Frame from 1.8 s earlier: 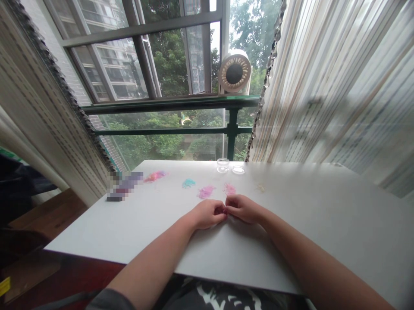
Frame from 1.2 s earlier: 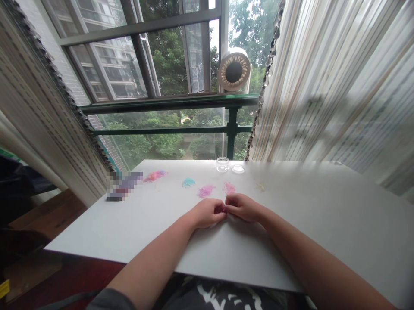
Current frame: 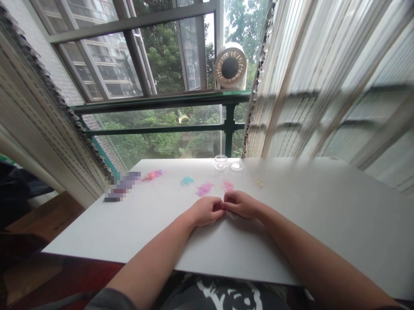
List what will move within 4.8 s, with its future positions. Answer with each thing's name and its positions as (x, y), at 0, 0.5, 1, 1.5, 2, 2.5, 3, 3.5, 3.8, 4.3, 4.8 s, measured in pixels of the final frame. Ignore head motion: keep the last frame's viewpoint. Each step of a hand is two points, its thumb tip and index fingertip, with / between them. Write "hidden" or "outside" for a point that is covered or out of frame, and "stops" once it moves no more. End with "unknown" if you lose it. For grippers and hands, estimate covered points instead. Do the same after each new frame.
small blue rubber band: hidden hidden hidden (224, 203) (223, 203) (224, 203) (223, 205) (224, 204) (223, 203) (221, 201) (213, 195)
left hand: (224, 213)/(222, 213) (224, 213)/(222, 213) (224, 208)/(222, 211) (223, 206)/(223, 211) (223, 206)/(223, 208) (222, 206)/(221, 208) (222, 207)/(221, 209) (222, 207)/(221, 209) (221, 205)/(222, 207) (216, 200)/(219, 200) (212, 195)/(213, 197)

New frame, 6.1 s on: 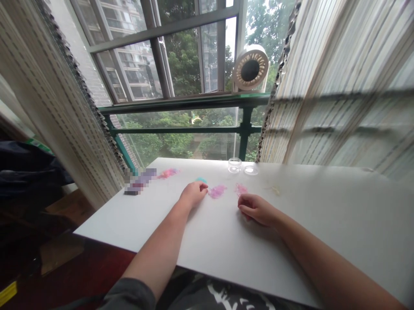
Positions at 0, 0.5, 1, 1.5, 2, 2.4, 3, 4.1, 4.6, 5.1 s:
left hand: (206, 190)/(207, 188) (199, 187)/(204, 186) (206, 190)/(206, 186) (210, 194)/(209, 191) (205, 191)/(206, 191) (212, 189)/(213, 189) (236, 188)/(238, 189) (160, 185)/(162, 181) (170, 189)/(172, 190) (172, 185)/(173, 187)
right hand: (240, 209)/(242, 210) (240, 209)/(241, 210) (240, 210)/(241, 211) (240, 209)/(241, 211) (240, 209)/(241, 211) (240, 209)/(241, 210) (242, 215)/(252, 215) (240, 213)/(253, 216) (240, 218)/(253, 223) unknown

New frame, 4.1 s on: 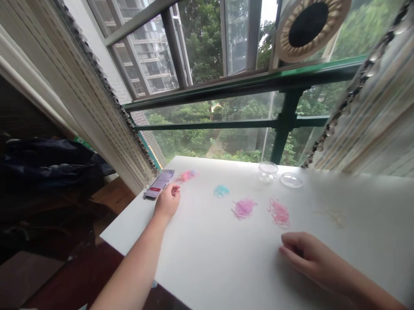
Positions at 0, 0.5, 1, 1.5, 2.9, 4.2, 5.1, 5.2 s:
small pale yellow rubber band: hidden hidden hidden hidden (279, 224) (279, 225) (304, 219) (327, 213)
left hand: (178, 193)/(180, 188) (188, 198)/(190, 198) (190, 194)/(191, 196) (190, 194)/(193, 194) (273, 227)/(279, 228) (274, 228)/(279, 226) (274, 225)/(278, 221) (271, 221)/(275, 218)
right hand: (280, 249)/(301, 258) (279, 256)/(300, 268) unknown

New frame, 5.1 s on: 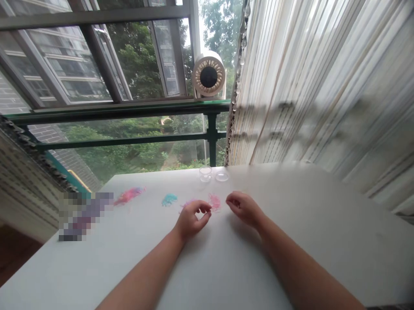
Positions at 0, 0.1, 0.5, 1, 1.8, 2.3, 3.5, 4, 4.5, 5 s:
small pale yellow rubber band: (227, 202) (239, 194) (249, 191) hidden hidden hidden hidden hidden hidden hidden
left hand: (209, 214)/(211, 210) (207, 212)/(209, 209) (203, 209)/(205, 206) (198, 205)/(198, 205) (128, 219)/(123, 215) (127, 215)/(128, 218) (211, 225)/(211, 227) (209, 225)/(208, 228) stops
right hand: (230, 204)/(229, 206) (240, 197)/(238, 199) (251, 191)/(249, 193) (261, 180)/(256, 186) (220, 222)/(232, 223) (219, 221)/(231, 222) (211, 224)/(214, 226) (213, 224)/(215, 227) stops

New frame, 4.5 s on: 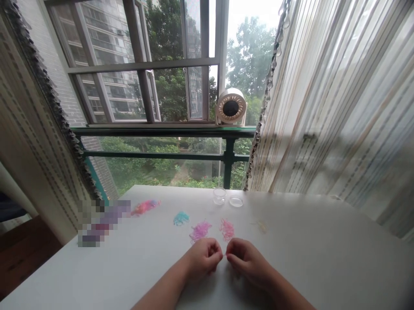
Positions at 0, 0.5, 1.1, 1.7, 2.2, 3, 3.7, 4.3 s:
small pink rubber band: (224, 255) (224, 255) (223, 256) (225, 255) (225, 256) (246, 233) (233, 234) hidden
left hand: (223, 257)/(220, 259) (222, 257)/(221, 260) (224, 257)/(220, 260) (223, 257)/(220, 260) (224, 258)/(220, 260) (216, 257)/(205, 264) (213, 254)/(202, 262) (185, 257)/(178, 273)
right hand: (227, 257)/(229, 260) (229, 257)/(231, 261) (226, 259)/(225, 257) (227, 256)/(230, 259) (228, 259)/(232, 259) (247, 233)/(246, 235) (236, 232)/(234, 233) (244, 231)/(242, 236)

